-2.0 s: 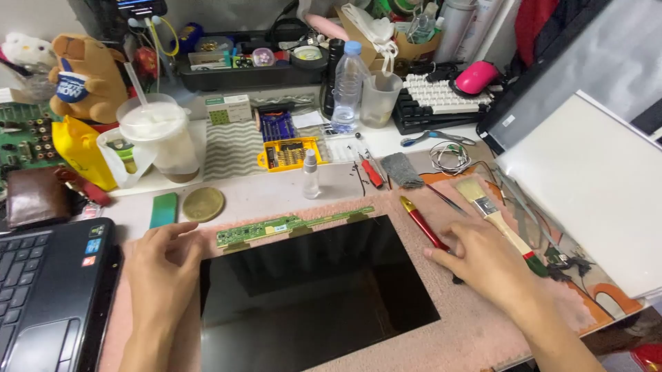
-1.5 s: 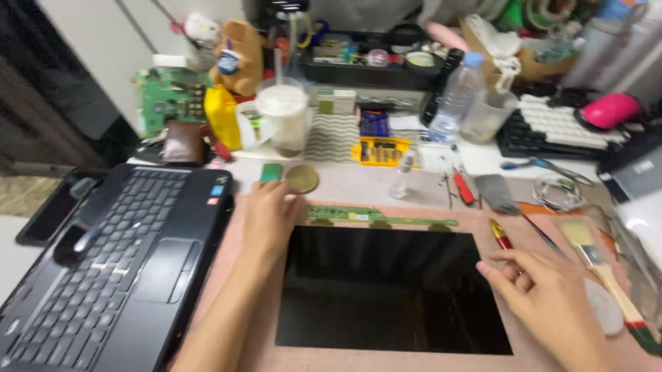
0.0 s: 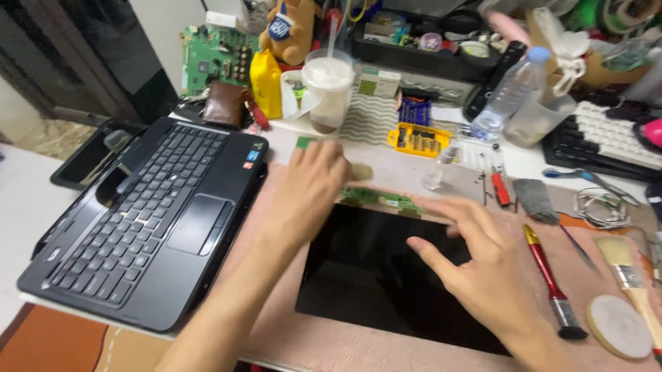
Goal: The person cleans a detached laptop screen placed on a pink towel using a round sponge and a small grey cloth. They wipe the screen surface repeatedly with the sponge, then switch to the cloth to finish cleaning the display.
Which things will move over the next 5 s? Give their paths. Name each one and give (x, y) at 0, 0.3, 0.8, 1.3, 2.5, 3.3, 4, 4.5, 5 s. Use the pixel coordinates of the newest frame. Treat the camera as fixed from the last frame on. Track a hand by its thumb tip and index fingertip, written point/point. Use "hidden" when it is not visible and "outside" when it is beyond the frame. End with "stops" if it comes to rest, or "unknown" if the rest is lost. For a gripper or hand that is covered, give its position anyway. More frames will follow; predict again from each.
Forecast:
round olive-tan sponge pad: (355, 172) (361, 234) (336, 209) (326, 224) (346, 232) (367, 218) (392, 233) (387, 290) (416, 223)
left hand: (317, 185)/(339, 171) (348, 239)/(347, 236) (307, 320)/(304, 254) (308, 318)/(300, 248) (302, 315)/(300, 238) (325, 323)/(322, 237) (350, 329)/(346, 240) (355, 322)/(353, 242) (386, 326)/(386, 241)
right hand: (415, 240)/(417, 204) (361, 241)/(345, 208) (336, 217)/(319, 197) (326, 245)/(312, 217) (353, 248)/(334, 224) (371, 234)/(358, 212) (400, 250)/(381, 226) (411, 317)/(375, 281) (427, 240)/(405, 214)

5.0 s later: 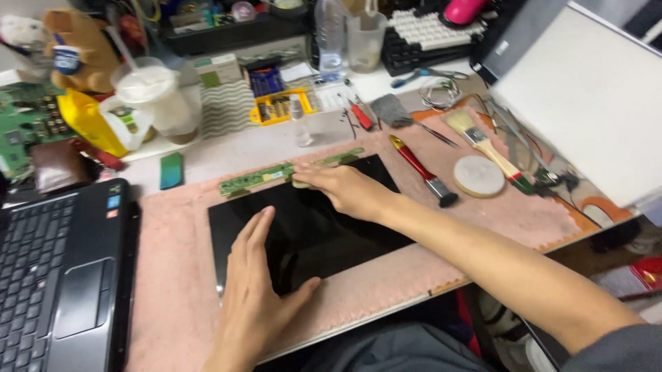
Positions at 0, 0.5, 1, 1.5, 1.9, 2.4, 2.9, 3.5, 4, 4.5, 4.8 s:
round olive-tan sponge pad: (305, 180) (346, 273) (337, 192) (355, 180) (372, 223) (366, 162) (408, 242) (376, 198) (261, 266) (227, 313) (228, 313)
left hand: (313, 280)/(269, 211) (317, 278)/(280, 209) (336, 272)/(302, 203) (358, 267)/(329, 195) (358, 263)/(333, 192) (364, 260)/(340, 189) (365, 260)/(340, 190) (189, 261)/(195, 279) (207, 267)/(203, 263) (216, 269)/(203, 262) (221, 270)/(205, 259)
right hand: (322, 189)/(291, 177) (375, 280)/(331, 271) (352, 200)/(322, 191) (379, 188)/(345, 168) (410, 249)/(357, 212) (390, 174)/(356, 156) (442, 258)/(394, 241) (376, 200)/(360, 189) (270, 270)/(248, 272) (228, 321)/(209, 317) (227, 324)/(212, 319)

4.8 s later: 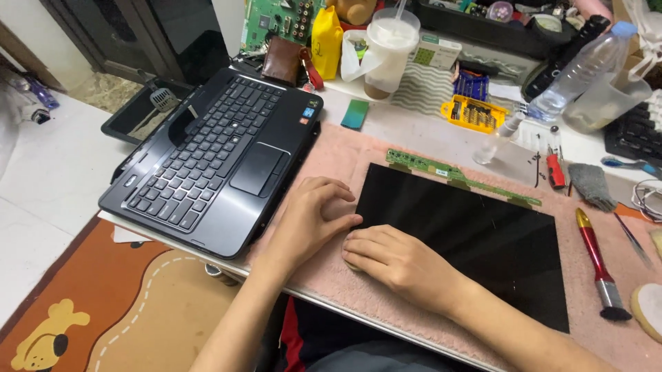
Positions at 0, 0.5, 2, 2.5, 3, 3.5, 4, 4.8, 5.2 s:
round olive-tan sponge pad: (359, 258) (377, 254) (622, 328) (552, 302) (541, 300) (550, 314) (552, 315) (549, 302) (555, 299)
left hand: (362, 219)/(354, 201) (363, 220)/(354, 203) (355, 214)/(350, 197) (504, 291)/(500, 269) (558, 296)/(546, 260) (566, 320)/(562, 262) (570, 304)/(567, 266) (559, 285)/(562, 278) (568, 286)/(567, 275)
right hand: (352, 266)/(345, 252) (371, 271)/(363, 257) (641, 330)/(598, 324) (561, 301)/(551, 265) (547, 296)/(527, 271) (549, 308)/(529, 282) (549, 311)/(530, 285) (551, 298)/(536, 271) (555, 293)/(542, 266)

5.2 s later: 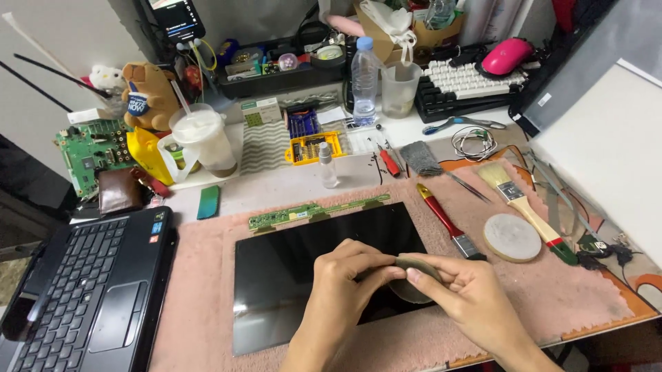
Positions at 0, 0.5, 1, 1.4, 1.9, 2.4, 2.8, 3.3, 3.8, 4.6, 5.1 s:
round olive-tan sponge pad: (416, 280) (415, 281) (418, 280) (419, 282) (421, 275) (425, 270) (439, 258) (448, 249) (451, 247) (473, 234) (484, 223)
left hand: (402, 273)/(400, 262) (405, 275)/(397, 269) (412, 289)/(403, 264) (407, 271)/(404, 268) (386, 251)/(393, 257) (387, 248)/(392, 236) (392, 238)/(398, 240) (418, 253)/(407, 250) (407, 244)/(411, 226) (419, 196)/(415, 187) (425, 85)/(415, 74)
right hand: (410, 277)/(398, 256) (411, 278)/(396, 257) (415, 274)/(399, 258) (414, 278)/(399, 259) (417, 270)/(403, 253) (423, 265)/(411, 245) (440, 254)/(428, 233) (448, 244)/(437, 226) (452, 243)/(442, 223) (478, 227)/(470, 209) (487, 219)/(480, 202)

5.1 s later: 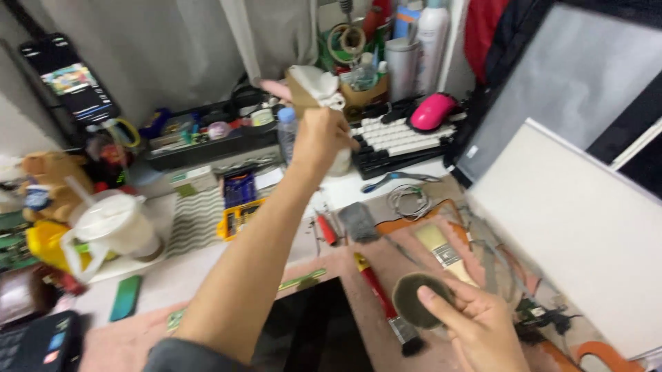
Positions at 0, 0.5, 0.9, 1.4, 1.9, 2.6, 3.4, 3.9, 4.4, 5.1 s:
round olive-tan sponge pad: (422, 301) (435, 293) (424, 311) outside outside outside outside outside outside outside
left hand: (358, 146)/(346, 136) (349, 107)/(331, 121) (372, 122)/(329, 130) (219, 336)/(202, 298) outside outside outside outside outside outside
right hand: (423, 297)/(417, 274) (438, 288)/(429, 268) (427, 298)/(414, 286) outside/(288, 367) outside outside outside outside outside outside

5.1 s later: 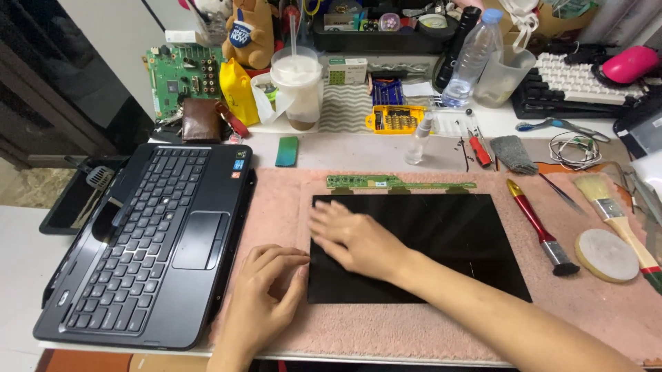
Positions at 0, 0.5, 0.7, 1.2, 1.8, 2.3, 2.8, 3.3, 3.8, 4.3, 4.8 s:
round olive-tan sponge pad: (327, 221) (328, 220) (326, 243) (329, 243) (329, 268) (331, 273) (348, 278) (352, 253) (352, 239) (341, 223) (343, 226)
left hand: (304, 268)/(310, 264) (285, 255)/(299, 249) (284, 254)/(297, 246) (282, 245)/(290, 238) (276, 198)/(289, 217) (289, 210)/(298, 225) (291, 212)/(297, 229) stops
right hand: (316, 242)/(304, 225) (323, 234)/(312, 217) (329, 262)/(311, 244) (326, 261)/(312, 241) (333, 289)/(317, 278) (333, 298)/(315, 284) (352, 298)/(335, 283) (347, 274)/(339, 253) (343, 256)/(349, 242) (334, 236)/(330, 225) (334, 242)/(334, 235)

